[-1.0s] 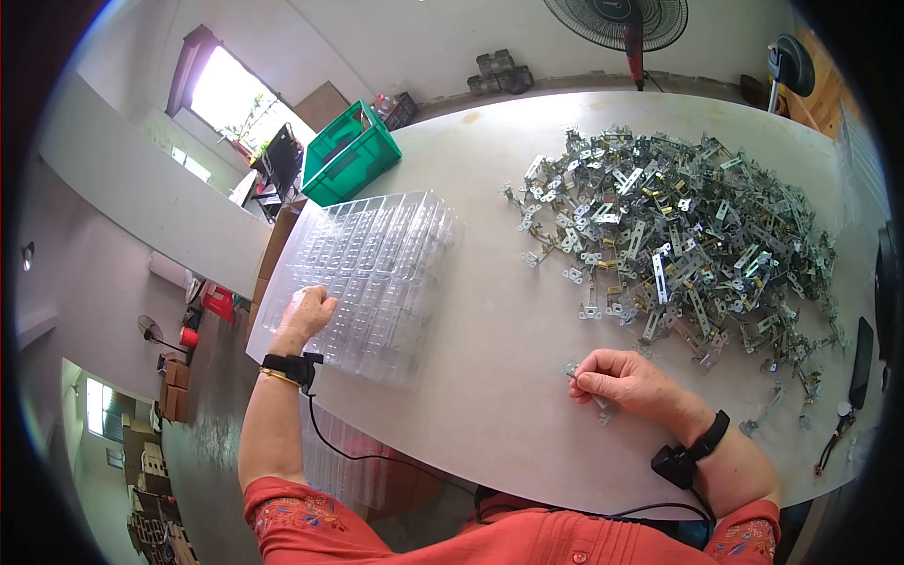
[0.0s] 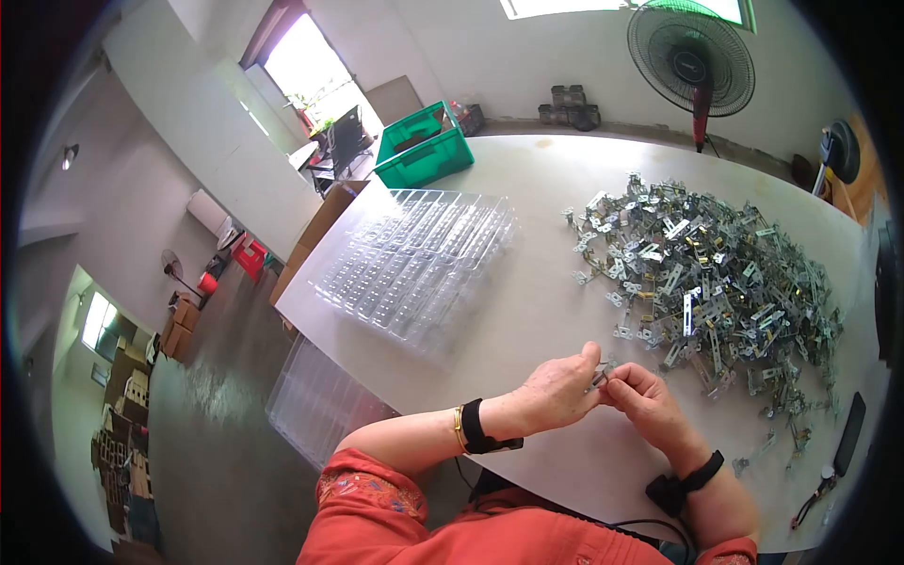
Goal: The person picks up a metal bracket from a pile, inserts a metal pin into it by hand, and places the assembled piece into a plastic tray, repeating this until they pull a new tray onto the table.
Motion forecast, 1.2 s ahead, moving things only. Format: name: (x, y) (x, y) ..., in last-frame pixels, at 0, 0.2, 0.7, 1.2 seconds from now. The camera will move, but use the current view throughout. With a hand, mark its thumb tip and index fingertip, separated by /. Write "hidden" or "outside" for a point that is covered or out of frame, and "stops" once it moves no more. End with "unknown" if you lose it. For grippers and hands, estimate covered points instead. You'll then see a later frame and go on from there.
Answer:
left hand: (604, 390)/(589, 367) (592, 386)/(581, 367) (573, 389)/(564, 384) (587, 401)/(570, 393)
right hand: (613, 383)/(603, 385) (611, 383)/(603, 386) (596, 400)/(592, 399) (605, 386)/(595, 390)

